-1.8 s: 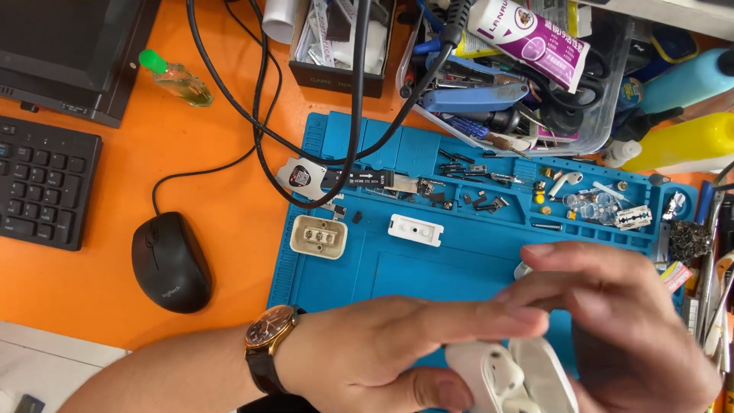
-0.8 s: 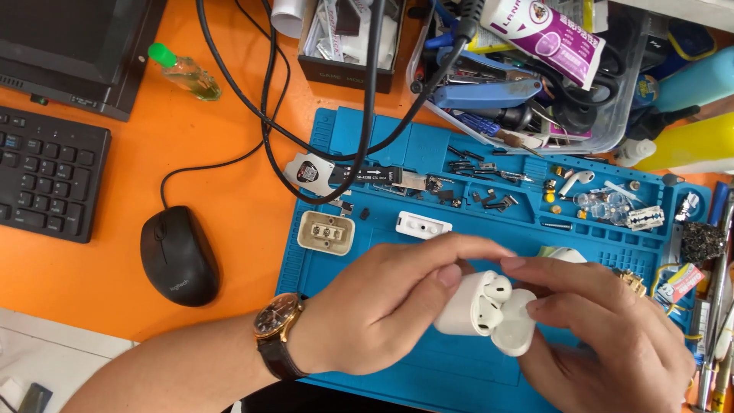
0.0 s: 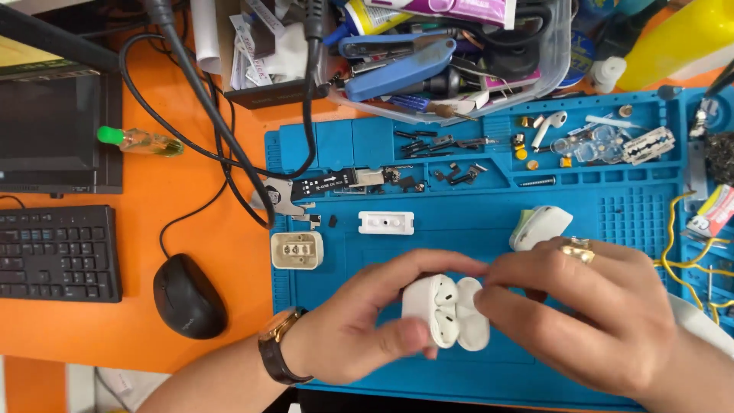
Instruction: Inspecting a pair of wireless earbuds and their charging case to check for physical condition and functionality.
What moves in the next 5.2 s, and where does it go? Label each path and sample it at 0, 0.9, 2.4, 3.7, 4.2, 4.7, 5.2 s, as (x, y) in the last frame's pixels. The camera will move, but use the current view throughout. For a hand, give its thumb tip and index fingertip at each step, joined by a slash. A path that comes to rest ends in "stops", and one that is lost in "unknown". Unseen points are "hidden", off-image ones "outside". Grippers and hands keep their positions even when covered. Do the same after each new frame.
white charging case with earbuds: (439, 312) (432, 281) (431, 303) (431, 308) (428, 305) (432, 307) (437, 327)
left hand: (423, 326)/(473, 266) (443, 329)/(433, 227) (435, 354)/(448, 241) (428, 356)/(446, 245) (431, 353)/(446, 245) (434, 356)/(448, 250) (424, 363)/(438, 231)
right hand: (493, 299)/(485, 292) (473, 284)/(446, 243) (467, 327)/(457, 289) (479, 326)/(457, 276) (476, 309)/(455, 268) (479, 316)/(458, 273) (490, 335)/(449, 280)

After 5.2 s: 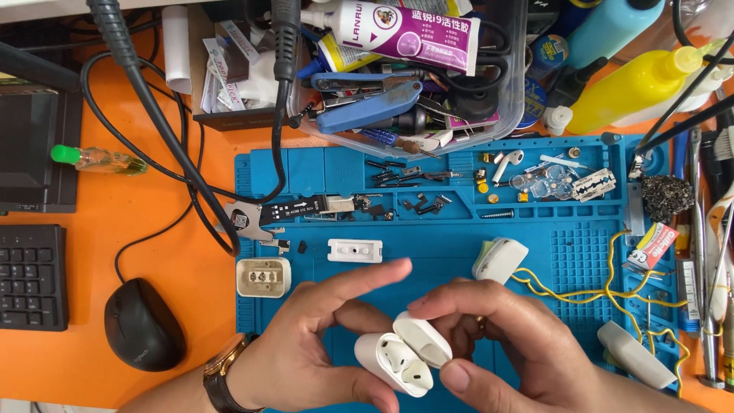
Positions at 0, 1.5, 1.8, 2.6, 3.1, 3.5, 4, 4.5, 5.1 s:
white charging case with earbuds: (399, 358) (676, 196) hidden hidden hidden hidden hidden hidden hidden
left hand: (384, 396)/(403, 260) (277, 346)/(348, 209) (310, 409)/(383, 270) (308, 397)/(371, 262) outside/(371, 272) outside/(369, 268) outside/(370, 269) outside/(371, 279) outside/(373, 277)
right hand: (449, 366)/(412, 309) outside/(681, 109) unknown

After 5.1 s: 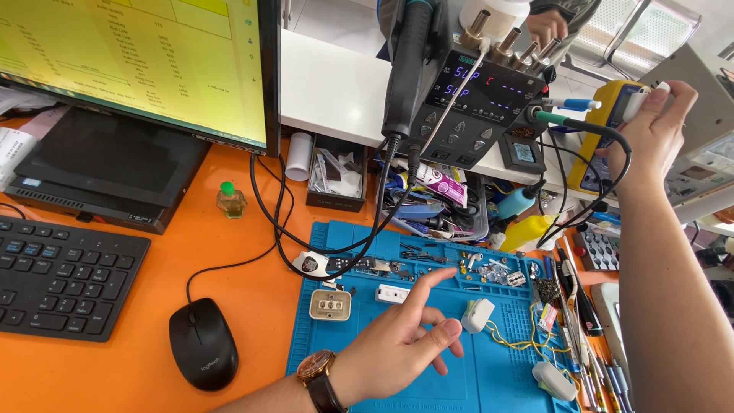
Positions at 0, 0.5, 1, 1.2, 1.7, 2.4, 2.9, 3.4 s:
white charging case with earbuds: (639, 102) (648, 104) (673, 263) (505, 291) (464, 288) (450, 289) (443, 299) (440, 301)
left hand: (459, 321)/(458, 270) (459, 320)/(457, 269) (466, 328)/(474, 298) (469, 321)/(477, 301) (460, 297)/(453, 283) (448, 297)/(448, 282) (446, 319)/(425, 295) (419, 324)/(394, 300)
right hand: (665, 87)/(658, 95) (677, 91)/(667, 94) (704, 266)/(646, 229) (545, 294)/(501, 264) (499, 275)/(450, 262) (478, 287)/(456, 267) (471, 284)/(451, 265) (491, 287)/(465, 271)

